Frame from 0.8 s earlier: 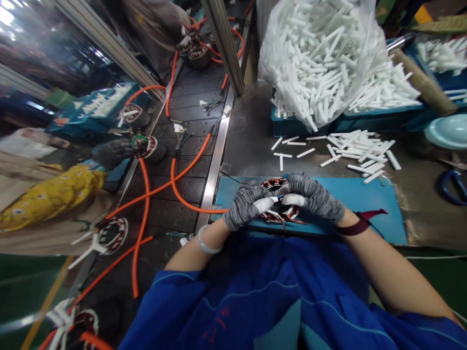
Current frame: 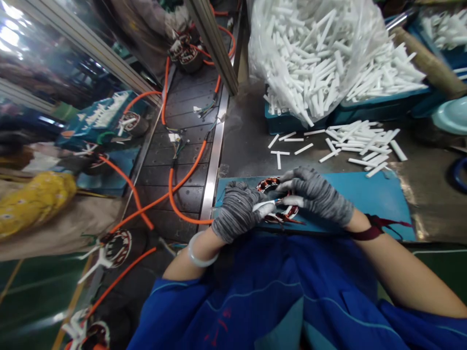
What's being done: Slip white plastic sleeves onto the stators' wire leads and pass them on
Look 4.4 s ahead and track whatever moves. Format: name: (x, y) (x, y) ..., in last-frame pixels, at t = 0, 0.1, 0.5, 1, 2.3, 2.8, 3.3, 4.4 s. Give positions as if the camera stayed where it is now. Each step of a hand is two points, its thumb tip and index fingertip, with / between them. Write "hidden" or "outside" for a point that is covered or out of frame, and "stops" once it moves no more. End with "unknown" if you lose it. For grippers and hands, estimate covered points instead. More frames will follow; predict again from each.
copper-wound stator with orange cable: (277, 199) (278, 199) (278, 199) (279, 199) (267, 189) stops
white plastic sleeve: (304, 149) (304, 149) (304, 149) (304, 149) (300, 151) (307, 203) (286, 204) hidden
left hand: (274, 205)/(265, 200) (277, 204)/(267, 199) (277, 202)/(268, 197) (274, 197)/(269, 193) (278, 211)/(272, 171) (270, 209)/(274, 201) stops
right hand: (283, 200)/(278, 191) (290, 195)/(285, 188) (288, 191)/(283, 187) (282, 188)/(278, 183) (298, 154)/(296, 153) (300, 207)/(300, 201) (291, 208)/(287, 207) (308, 222)/(301, 210)

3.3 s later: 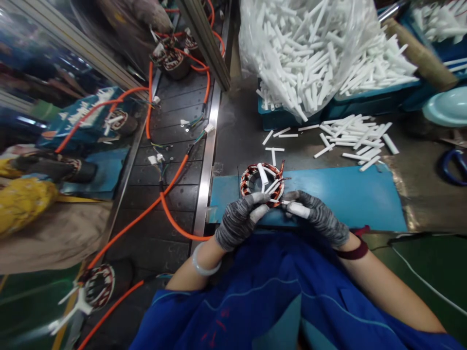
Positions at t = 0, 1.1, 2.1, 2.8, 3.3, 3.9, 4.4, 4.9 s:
white plastic sleeve: (282, 201) hidden hidden hidden hidden (300, 205) (299, 227) (312, 178)
right hand: (287, 205)/(283, 204) (304, 218)/(297, 207) (305, 218)/(298, 208) (298, 221)/(292, 214) (291, 206)/(294, 219) (284, 208)/(280, 205) (295, 214)/(287, 213) (309, 184)/(302, 178)

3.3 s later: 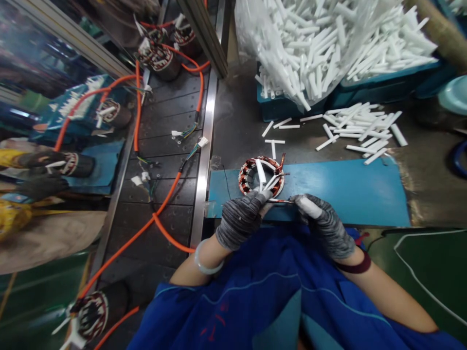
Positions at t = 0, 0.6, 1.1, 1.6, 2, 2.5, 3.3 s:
white plastic sleeve: hidden (302, 201) (301, 225) (315, 172) (295, 171) hidden hidden
left hand: (271, 203)/(270, 192) (271, 202)/(270, 192) (271, 202)/(272, 192) (271, 202)/(269, 187) (269, 203)/(266, 187) (267, 197)/(273, 180) (271, 197)/(277, 183)
right hand: (292, 202)/(294, 214) (284, 203)/(280, 200) (295, 209)/(287, 208) (311, 178)/(303, 172) (297, 173)/(290, 166) unknown

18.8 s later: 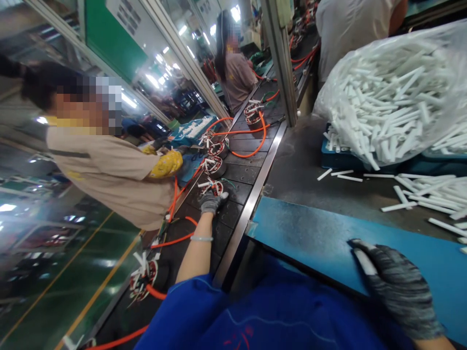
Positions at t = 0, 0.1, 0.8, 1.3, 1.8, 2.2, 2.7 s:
copper-wound stator with orange cable: (213, 193) (216, 194) (298, 225) (297, 228) (296, 228) (295, 225) (300, 225)

